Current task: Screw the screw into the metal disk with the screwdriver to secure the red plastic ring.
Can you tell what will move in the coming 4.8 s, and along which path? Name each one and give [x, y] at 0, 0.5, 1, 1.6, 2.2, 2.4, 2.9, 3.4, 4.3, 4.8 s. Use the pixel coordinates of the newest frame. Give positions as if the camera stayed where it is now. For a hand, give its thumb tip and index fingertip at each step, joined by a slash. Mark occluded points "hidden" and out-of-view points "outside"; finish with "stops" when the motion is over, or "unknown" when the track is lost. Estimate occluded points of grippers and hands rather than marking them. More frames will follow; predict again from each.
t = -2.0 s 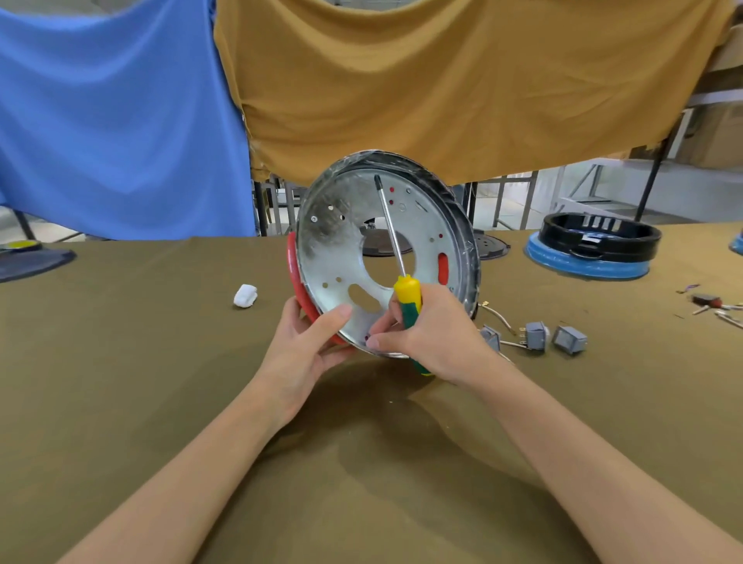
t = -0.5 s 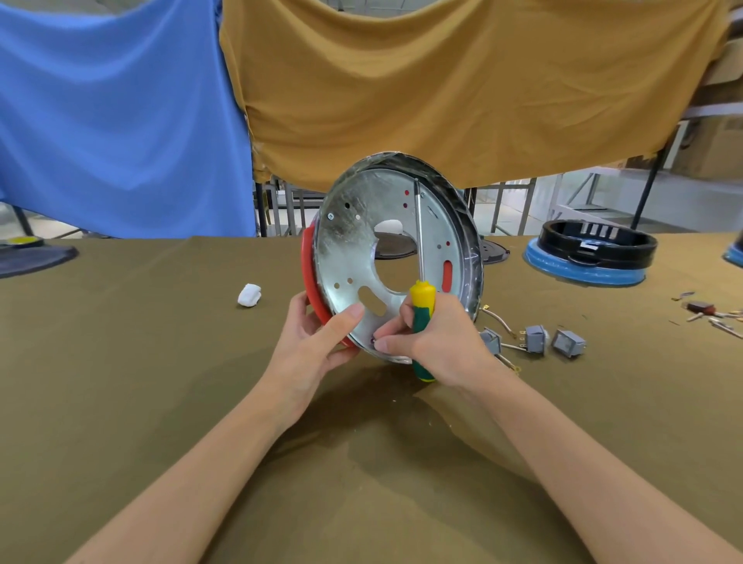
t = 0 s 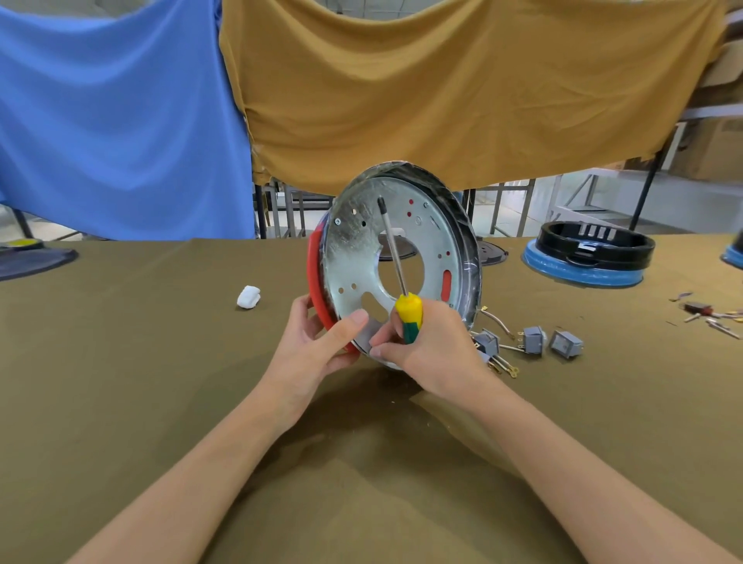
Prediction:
metal disk with red plastic ring: [396, 263] [397, 270] [395, 272] [392, 268] [354, 246] [326, 237] [303, 231] [306, 232] [299, 238] [296, 236]
green and yellow screwdriver: [409, 307] [411, 309] [416, 312] [412, 314] [431, 296] [412, 314] [392, 337] stops
left hand: [364, 320]/[343, 297] [363, 342]/[349, 298] [360, 346]/[349, 297] [352, 331]/[344, 289] [324, 306]/[314, 282] [303, 302]/[288, 279] [287, 297]/[266, 273] [294, 298]/[272, 273] [284, 295]/[264, 278] [282, 295]/[261, 277]
right hand: [373, 350]/[383, 345] [369, 355]/[384, 352] [371, 357]/[390, 352] [370, 354]/[392, 350] [392, 299]/[418, 319] [407, 326]/[417, 323] [390, 340]/[403, 343] [388, 342]/[401, 345] [385, 350]/[396, 339] [388, 345]/[398, 337]

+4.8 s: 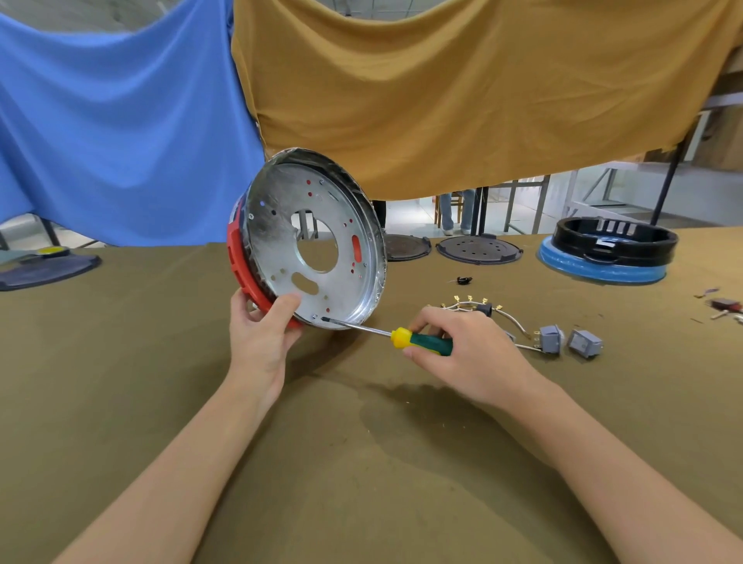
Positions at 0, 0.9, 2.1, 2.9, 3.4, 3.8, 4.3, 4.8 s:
metal disk with red plastic ring: [309, 238] [325, 241] [343, 253] [331, 253] [332, 253] [323, 252] [310, 252] [319, 254]
green and yellow screwdriver: [402, 338] [405, 340] [404, 337] [403, 336] [401, 338] [393, 341] [391, 323] [394, 328]
left hand: [296, 296]/[276, 280] [310, 301]/[288, 277] [312, 318]/[296, 275] [304, 309]/[291, 285] [302, 310]/[290, 285] [304, 310]/[286, 282] [295, 306]/[272, 285] [301, 310]/[281, 284]
right hand: [402, 346]/[412, 337] [404, 347]/[412, 342] [400, 337]/[414, 336] [400, 336]/[416, 337] [398, 338]/[414, 337] [414, 348]/[415, 336] [421, 312]/[428, 314] [426, 303]/[437, 332]

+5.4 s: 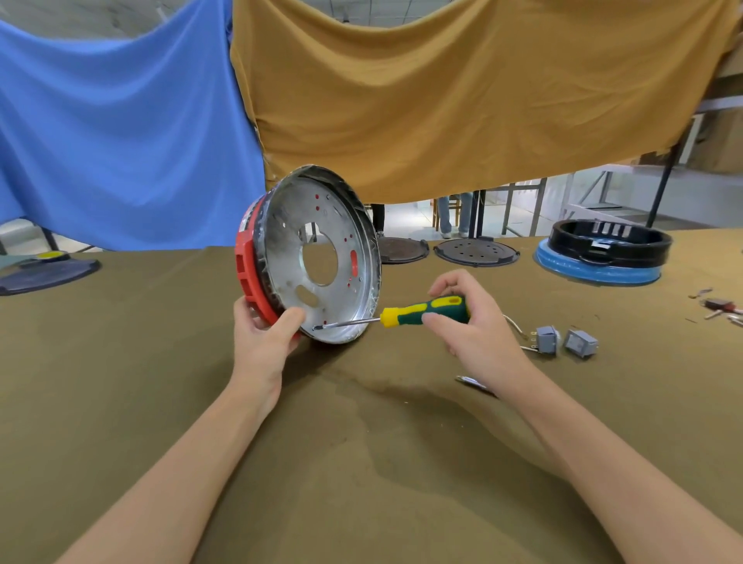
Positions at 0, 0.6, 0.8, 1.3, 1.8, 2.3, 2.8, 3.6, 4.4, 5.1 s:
green and yellow screwdriver: [392, 316] [394, 322] [395, 322] [396, 320] [394, 321] [393, 318] [394, 319] [395, 333] stops
left hand: [305, 312]/[280, 289] [309, 315]/[282, 295] [310, 315]/[285, 293] [310, 315]/[285, 294] [310, 315]/[284, 294] [313, 317]/[286, 296] [315, 318]/[286, 296] [317, 323]/[290, 298] stops
right hand: [423, 318]/[427, 301] [429, 295]/[440, 315] [428, 306]/[435, 308] [431, 311]/[434, 298] [430, 317]/[434, 300] [427, 315]/[433, 301] [426, 313]/[434, 302] [424, 306]/[432, 332] [425, 308]/[428, 337] [422, 311]/[426, 331]

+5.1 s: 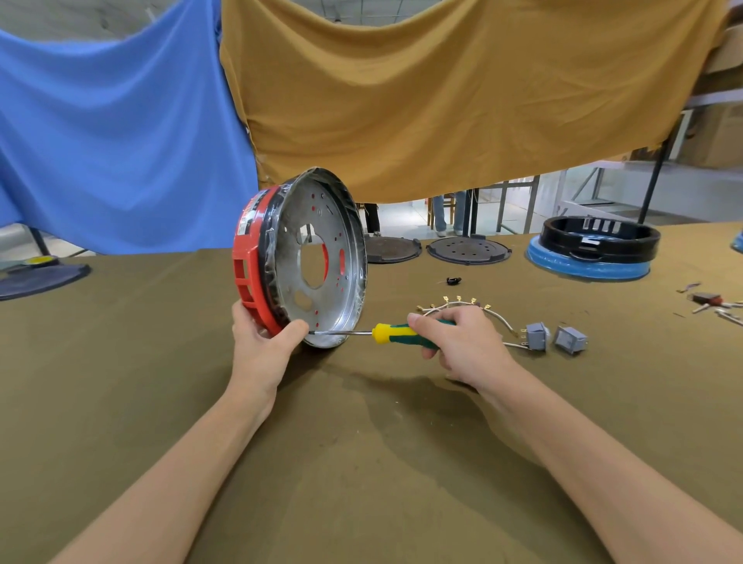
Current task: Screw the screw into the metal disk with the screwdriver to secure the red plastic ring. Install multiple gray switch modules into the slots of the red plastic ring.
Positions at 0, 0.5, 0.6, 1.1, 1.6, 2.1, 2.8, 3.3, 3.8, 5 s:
metal disk with red plastic ring: [301, 257] [301, 258] [302, 258] [307, 255] [314, 258] [294, 251] [355, 267] [364, 263] [359, 325] [344, 379]
green and yellow screwdriver: [384, 333] [381, 333] [379, 334] [374, 325] [365, 323] [409, 263] [497, 266] [555, 254] [528, 262] outside
left hand: [309, 324]/[278, 297] [306, 326]/[279, 301] [306, 326]/[279, 301] [297, 313]/[274, 293] [296, 312]/[277, 288] [265, 306]/[259, 292] [300, 319]/[282, 276] [254, 312]/[276, 266] [284, 324]/[284, 272] [260, 344]/[232, 335]
right hand: [411, 310]/[415, 331] [407, 318]/[408, 325] [408, 317]/[410, 329] [400, 305]/[408, 323] [411, 295]/[414, 314] [425, 295]/[414, 293] [436, 306]/[449, 303] [490, 259]/[464, 273] [447, 292]/[480, 304] [616, 378]/[628, 370]

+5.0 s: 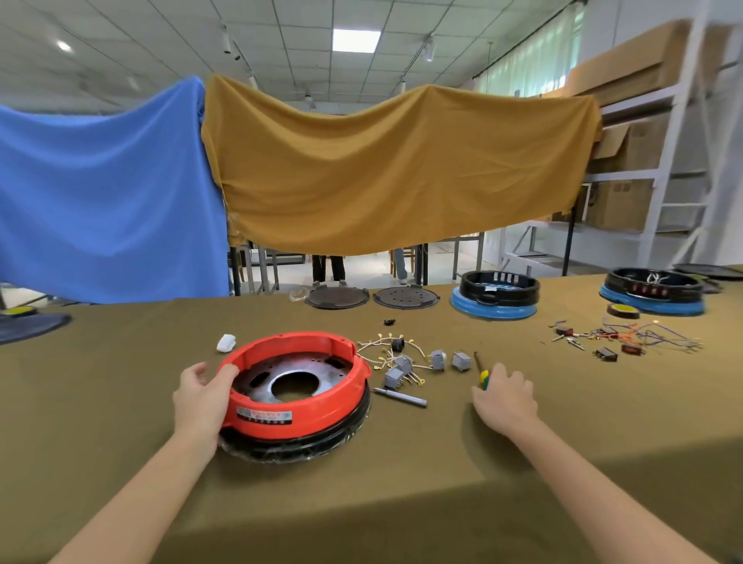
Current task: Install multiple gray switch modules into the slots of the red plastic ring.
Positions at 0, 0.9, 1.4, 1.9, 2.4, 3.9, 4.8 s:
metal disk with red plastic ring: [295, 393] [298, 375] [273, 370] [295, 376] [295, 334] [289, 382] [277, 383]
green and yellow screwdriver: [484, 378] [464, 396] stops
gray switch module: [461, 362] [434, 332] [366, 371] [367, 378] [380, 360] [361, 372] [333, 390]
left hand: [233, 367]/[211, 362] [298, 393]/[287, 386] [291, 383]/[273, 382] [242, 366]/[242, 353] [239, 364]/[242, 357] [290, 385]/[284, 391] [303, 398]/[296, 385]
right hand: [479, 383]/[490, 378] [432, 335]/[432, 323] [372, 365]/[361, 358] [333, 367]/[352, 379] [356, 362]/[368, 349] [351, 374]/[350, 354] [336, 393]/[330, 379]

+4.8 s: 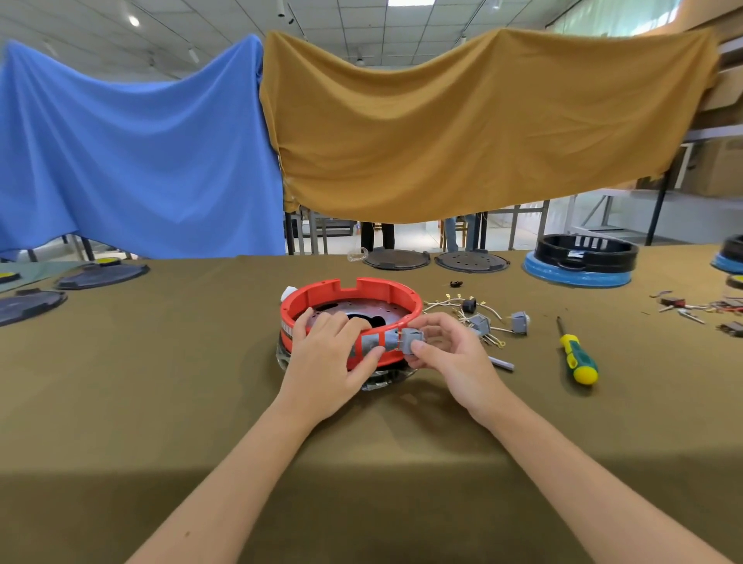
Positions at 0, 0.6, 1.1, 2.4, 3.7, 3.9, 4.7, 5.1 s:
metal disk with red plastic ring: [351, 329] [352, 328] [351, 330] [359, 328] [385, 329] stops
gray switch module: [411, 341] [401, 350] [402, 337] [396, 343] stops
left hand: [379, 347]/[369, 333] [398, 356]/[392, 337] [373, 334]/[376, 323] [388, 338]/[377, 340] [391, 337]/[381, 337] [392, 337]/[383, 335] [391, 335]/[382, 334] [390, 352]/[382, 332]
right hand: [413, 345]/[407, 329] [410, 332]/[396, 361] [406, 340]/[407, 334] [398, 352]/[396, 333] [413, 335]/[406, 323] [412, 334]/[406, 322] [410, 332]/[404, 322] [414, 351]/[403, 322]

